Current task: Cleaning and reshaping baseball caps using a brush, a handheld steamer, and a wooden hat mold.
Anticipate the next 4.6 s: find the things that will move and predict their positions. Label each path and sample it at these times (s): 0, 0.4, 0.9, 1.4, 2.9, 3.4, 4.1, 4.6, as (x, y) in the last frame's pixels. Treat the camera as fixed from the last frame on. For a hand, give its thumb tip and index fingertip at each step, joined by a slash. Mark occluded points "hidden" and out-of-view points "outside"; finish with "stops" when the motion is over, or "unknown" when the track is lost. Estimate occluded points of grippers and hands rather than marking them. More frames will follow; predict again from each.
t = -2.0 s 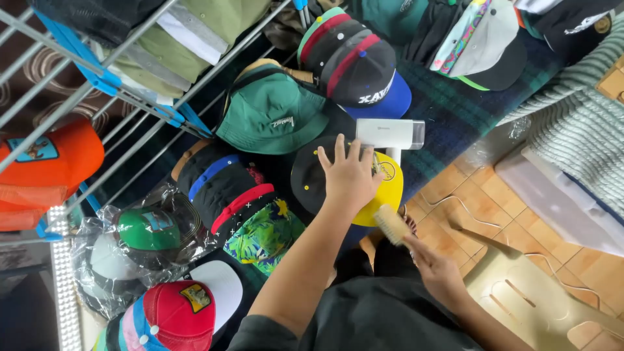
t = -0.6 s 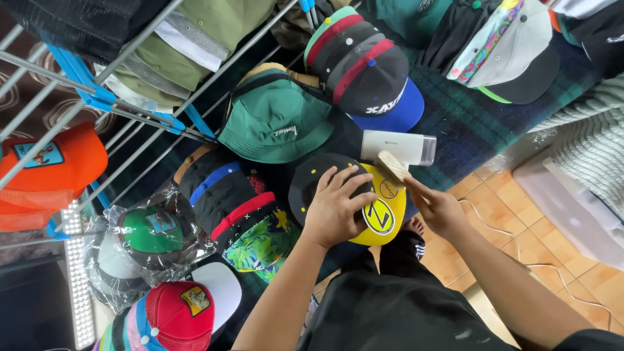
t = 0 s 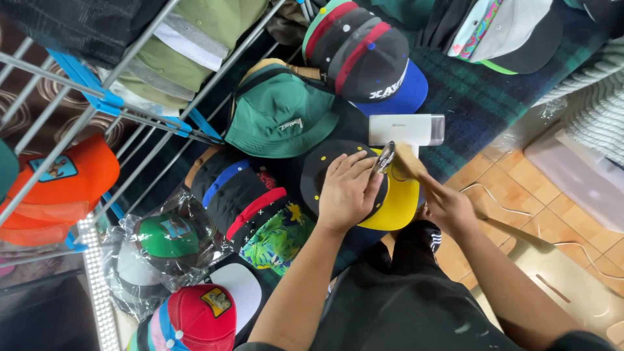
black cap with yellow brim: (359, 185) (353, 187) (353, 186) (359, 186) (347, 189) (349, 189) (343, 190) (350, 184)
wooden brush: (413, 166) (389, 153) (394, 239) (364, 241) (409, 197) (379, 246) (394, 156) (365, 145)
left hand: (384, 176)/(378, 171) (383, 176)/(378, 170) (383, 177)/(376, 171) (382, 174)/(375, 169) (379, 175)/(372, 174) (373, 179)/(371, 171) (378, 185)/(375, 182) (389, 208)/(397, 196)
right hand: (428, 195)/(421, 173) (399, 171)/(396, 152) (406, 260)/(393, 243) (371, 248)/(361, 245) (409, 224)/(411, 204) (391, 265)/(380, 251) (407, 174)/(399, 154) (393, 149)/(376, 140)

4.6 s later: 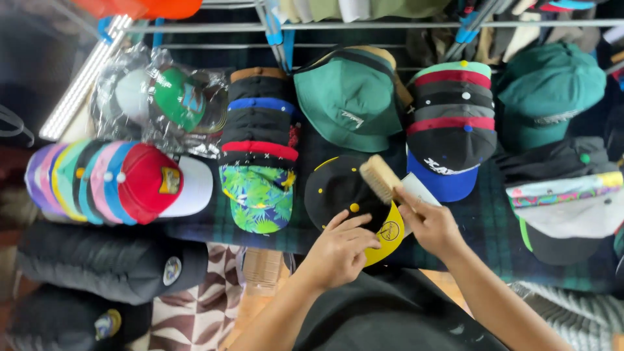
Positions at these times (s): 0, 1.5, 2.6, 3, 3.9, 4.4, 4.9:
black cap with yellow brim: (353, 205) (342, 212) (351, 210) (351, 211) (349, 211) (342, 209) (342, 209)
wooden brush: (389, 187) (360, 149) (405, 230) (489, 240) (475, 235) stops
white handheld steamer: (421, 191) (421, 191) (421, 191) (421, 191) (422, 203) (435, 219) (438, 204)
left hand: (361, 249)/(375, 247) (314, 242)/(314, 247) (319, 227)/(323, 227) (324, 226)/(325, 226) (324, 246)/(318, 239) (304, 226)/(302, 205) (323, 204)/(313, 165)
right hand: (404, 210)/(400, 192) (373, 161)/(364, 148) (412, 258)/(414, 234) (486, 250)/(475, 255) (386, 227)/(400, 234) (422, 254)/(430, 249) (433, 259)/(471, 232)

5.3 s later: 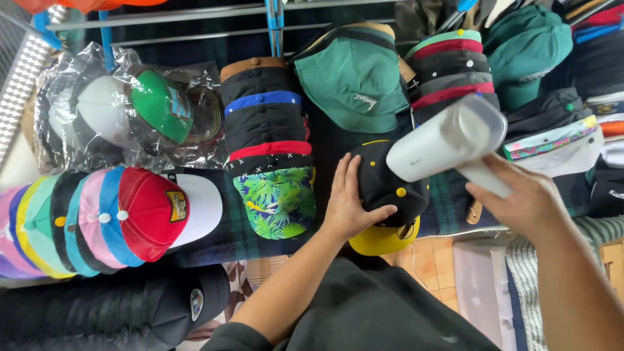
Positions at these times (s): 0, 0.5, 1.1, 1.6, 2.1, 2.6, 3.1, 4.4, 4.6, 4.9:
black cap with yellow brim: (386, 197) (404, 197) (419, 201) (420, 197) (424, 198) (423, 199) (411, 200) (375, 205) (374, 212) (374, 212)
white handheld steamer: (450, 143) (428, 146) (411, 153) (447, 108) (472, 142) (476, 169) (481, 203) (328, 128) (317, 130) (347, 105)
left hand: (393, 210)/(357, 157) (423, 205)/(374, 164) (437, 199)/(362, 173) (440, 194)/(365, 170) (405, 178)/(357, 169) (391, 176)/(357, 165) (376, 170)/(352, 160) (339, 242)/(342, 225) (342, 244)/(347, 231) (339, 244)/(346, 232)
right hand: (473, 188)/(485, 154) (471, 177)/(462, 145) (453, 156)/(424, 132) (469, 148)/(465, 112) (487, 185)/(489, 150) (481, 207)/(489, 178) (476, 244)/(486, 216) (361, 144)/(341, 116) (342, 140)/(325, 118) (367, 117)/(358, 91)

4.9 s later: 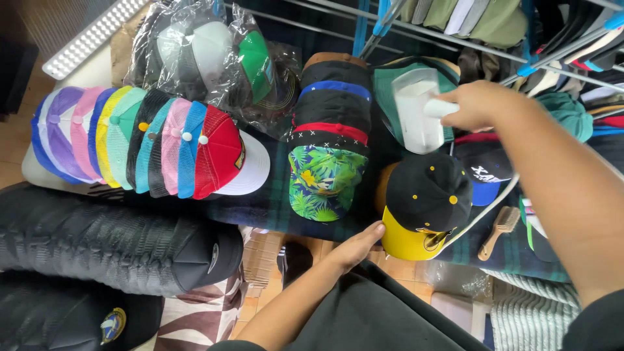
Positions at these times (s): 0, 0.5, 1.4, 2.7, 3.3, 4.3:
black cap with yellow brim: (425, 203) (429, 200) (429, 200) (471, 211) (491, 207) (524, 211)
white handheld steamer: (420, 110) (491, 131) (395, 213) (505, 206) (500, 213) (497, 227)
left hand: (387, 222)/(384, 221) (370, 210)/(384, 223) (374, 216)/(380, 218) (418, 244)/(408, 238) (461, 253)/(448, 251) (481, 180)/(466, 174)
right hand: (441, 121)/(434, 100) (517, 153)/(523, 126) (446, 233)/(422, 206) (513, 237)/(508, 223) (511, 246)/(506, 232) (500, 260)/(498, 246)

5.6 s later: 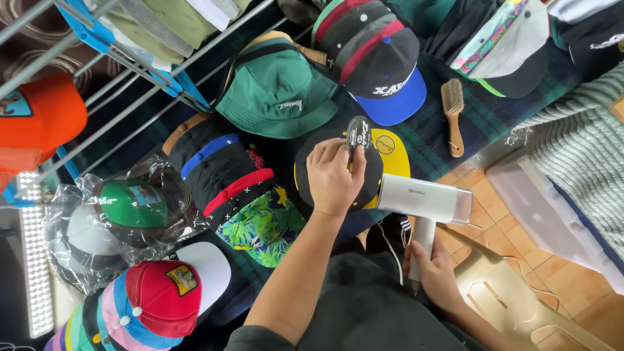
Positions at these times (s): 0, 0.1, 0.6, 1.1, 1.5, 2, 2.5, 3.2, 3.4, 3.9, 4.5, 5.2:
black cap with yellow brim: (351, 169) (351, 169) (353, 166) (359, 167) (366, 164) (365, 164) (357, 162) (352, 170) (353, 175) (351, 183) stops
wooden brush: (453, 115) (453, 115) (453, 115) (453, 115) (453, 115) (453, 115) (453, 115) (453, 115) (453, 115) (453, 115) (469, 143) (345, 124)
white handheld steamer: (424, 202) (425, 202) (438, 176) (440, 123) (399, 86) (439, 163) (468, 157) (439, 106) (417, 118) (397, 129) (397, 135) (397, 135)
left hand: (359, 147)/(352, 153) (360, 147)/(352, 154) (363, 147)/(355, 151) (363, 142)/(354, 154) (360, 140)/(350, 152) (360, 140)/(349, 149) (412, 174)/(412, 161) (386, 192)/(377, 196) (374, 204)/(374, 204) (328, 220)/(327, 218) (357, 186)/(334, 166) (353, 186)/(331, 168)
right hand: (414, 242)/(414, 242) (419, 240)/(416, 241) (449, 215)/(442, 200) (444, 170)/(448, 142) (406, 131)/(403, 98) (462, 194)/(458, 173) (481, 201)/(477, 176) (443, 139)/(440, 130) (428, 148)/(426, 136) (420, 141)/(419, 147) (480, 168)/(474, 147) (366, 124)/(356, 125)

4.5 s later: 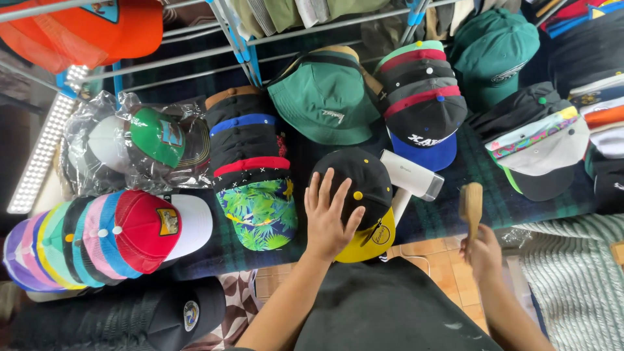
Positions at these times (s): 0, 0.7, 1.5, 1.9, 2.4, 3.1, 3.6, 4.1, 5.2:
wooden brush: (472, 218) (375, 151) (302, 255) (315, 155) (408, 241) (325, 248) (389, 221) (400, 166) (460, 201)
left hand: (362, 208)/(350, 181) (358, 206)/(347, 182) (343, 252)/(328, 243) (330, 257)/(321, 247) (312, 230)/(330, 230) (287, 224)/(322, 228) (290, 215)/(321, 219) (297, 222)/(323, 220) (317, 215)/(307, 200)
right hand: (472, 246)/(475, 225) (393, 159)/(383, 157) (320, 229)/(321, 225) (338, 135)/(340, 136) (428, 260)/(423, 253) (344, 264)/(342, 247) (401, 255)/(403, 241) (411, 191)/(413, 178) (441, 202)/(435, 201)

